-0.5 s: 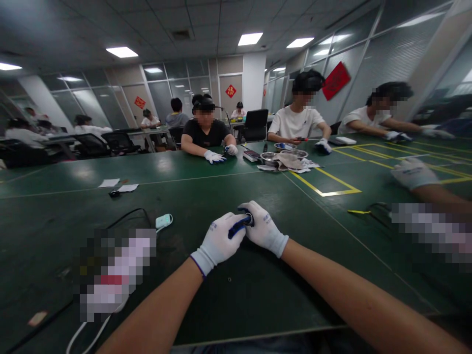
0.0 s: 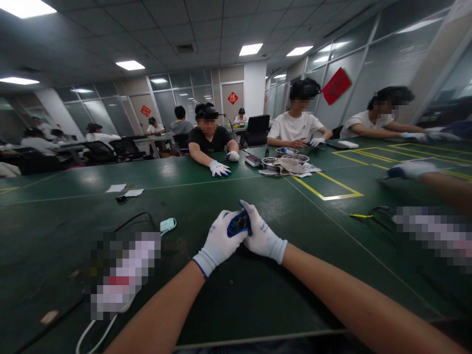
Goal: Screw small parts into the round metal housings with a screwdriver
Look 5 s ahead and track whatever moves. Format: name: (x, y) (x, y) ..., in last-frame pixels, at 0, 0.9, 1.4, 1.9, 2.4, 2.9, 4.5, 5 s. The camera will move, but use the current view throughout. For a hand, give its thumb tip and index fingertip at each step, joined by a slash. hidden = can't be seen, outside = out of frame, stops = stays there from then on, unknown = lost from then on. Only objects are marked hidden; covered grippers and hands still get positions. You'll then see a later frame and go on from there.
round metal housing with shaft: (241, 222) (222, 214) (225, 217) (226, 209) (231, 211) (234, 215) (239, 190) hidden
left hand: (243, 231)/(242, 214) (219, 221)/(225, 209) (225, 223)/(228, 210) (228, 216)/(224, 204) (232, 220)/(230, 204) (234, 225)/(232, 207) (242, 191)/(239, 187) (209, 171)/(205, 172)
right hand: (240, 232)/(237, 200) (237, 226)/(233, 209) (239, 224)/(233, 210) (238, 222)/(234, 211) (238, 223)/(234, 212) (238, 222)/(235, 212) (293, 180)/(296, 175) unknown

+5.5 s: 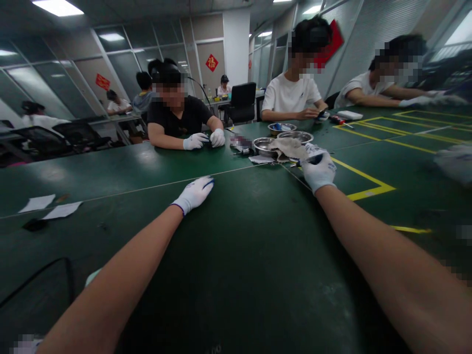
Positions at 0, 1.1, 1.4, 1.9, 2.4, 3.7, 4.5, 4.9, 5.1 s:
round metal housing with shaft: hidden (258, 223) (245, 237) (243, 240) (246, 236) (255, 233) (253, 240) stops
left hand: (211, 185)/(213, 180) (231, 242)/(225, 213) (226, 236)/(227, 228) (229, 240)/(227, 225) (206, 217)/(210, 219) (199, 222)/(203, 212) (180, 237)/(181, 228) (190, 243)/(194, 232) (192, 242)/(195, 224)

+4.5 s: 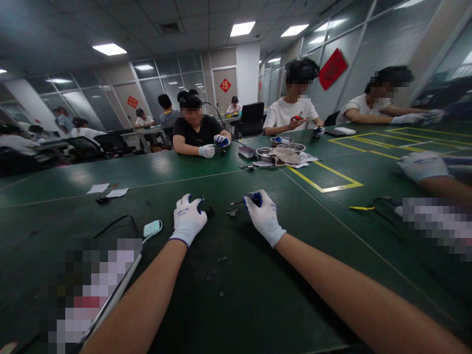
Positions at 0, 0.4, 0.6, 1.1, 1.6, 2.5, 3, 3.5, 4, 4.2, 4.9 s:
round metal housing with shaft: (249, 201) (249, 200) (249, 200) (254, 195) (249, 196) (256, 192) (251, 194) (248, 200) (242, 214) stops
left hand: (200, 211)/(200, 206) (208, 214)/(210, 209) (208, 214)/(211, 204) (226, 212)/(226, 208) (225, 210)/(227, 199) (231, 216)/(234, 208) (225, 215)/(228, 206) (223, 209)/(225, 206) (235, 215)/(239, 213) stops
right hand: (243, 195)/(248, 201) (243, 195)/(247, 200) (243, 195)/(247, 200) (247, 191)/(254, 192) (242, 200)/(244, 195) (250, 198)/(249, 184) (242, 197)/(245, 193) (243, 206)/(241, 202) (235, 217)/(234, 216) stops

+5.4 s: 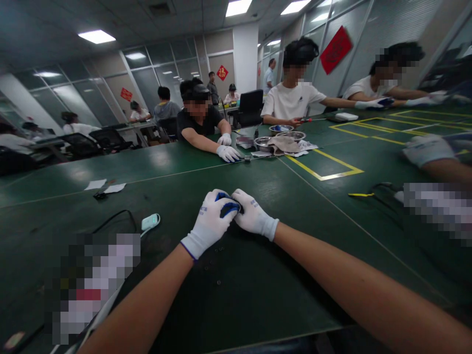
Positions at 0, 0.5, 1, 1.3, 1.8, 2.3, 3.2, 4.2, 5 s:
left hand: (233, 208)/(237, 206) (234, 209)/(237, 208) (221, 199)/(222, 195) (227, 202)/(230, 196) (226, 203)/(230, 198) (229, 205)/(231, 201) (233, 216)/(236, 215) (217, 203)/(222, 196) (229, 203)/(232, 197)

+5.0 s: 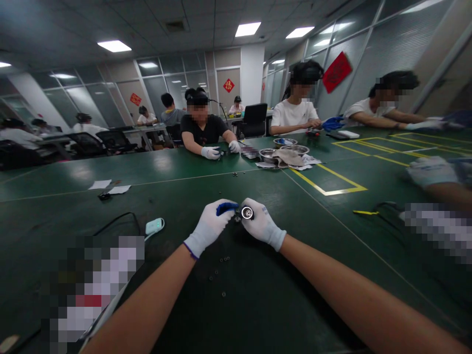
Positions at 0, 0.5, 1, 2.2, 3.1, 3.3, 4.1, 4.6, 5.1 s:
round metal housing with shaft: (247, 212) (247, 217) (247, 220) (245, 212) (245, 216) (247, 217) (244, 217) (244, 212) (208, 197)
left hand: (234, 212)/(238, 206) (242, 220)/(245, 220) (242, 222)/(245, 224) (231, 217)/(232, 215) (241, 218)/(242, 215) (244, 220)/(245, 221) (242, 219)/(239, 216) (246, 221)/(240, 202) (213, 201)/(208, 191)
right hand: (241, 217)/(243, 216) (238, 220)/(241, 221) (237, 225)/(239, 226) (241, 215)/(242, 215) (239, 220)/(241, 220) (237, 221)/(240, 222) (239, 223)/(240, 223) (236, 219)/(237, 199) (242, 208)/(240, 192)

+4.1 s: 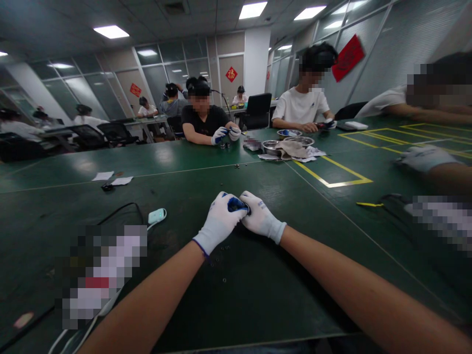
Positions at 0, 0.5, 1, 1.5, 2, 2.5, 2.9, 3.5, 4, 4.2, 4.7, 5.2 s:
round metal housing with shaft: (246, 207) (245, 202) (210, 188) (208, 180) (214, 167) (215, 164) (211, 165) stops
round metal housing with shaft: hidden hidden hidden (310, 176) (310, 176) (310, 176) (310, 176) (311, 177) (307, 171) (298, 172) (274, 178) (271, 177)
left hand: (243, 210)/(240, 207) (247, 212)/(241, 193) (214, 192)/(210, 182) (209, 185)/(209, 178) (214, 171)/(213, 164) (213, 171)/(212, 163) (229, 187)/(233, 181) (227, 188)/(232, 188) (232, 193)/(235, 190) (233, 192)/(235, 190) (244, 197)/(243, 185) (253, 191)/(252, 181)
right hand: (240, 213)/(241, 214) (237, 210)/(239, 190) (243, 200)/(241, 184) (239, 177)/(247, 168) (223, 177)/(223, 173) (225, 201)/(219, 196) (251, 183)/(248, 175) (310, 180)/(313, 175) (303, 173)/(302, 166) (294, 174)/(291, 167) (271, 181)/(266, 173) (268, 184)/(260, 169)

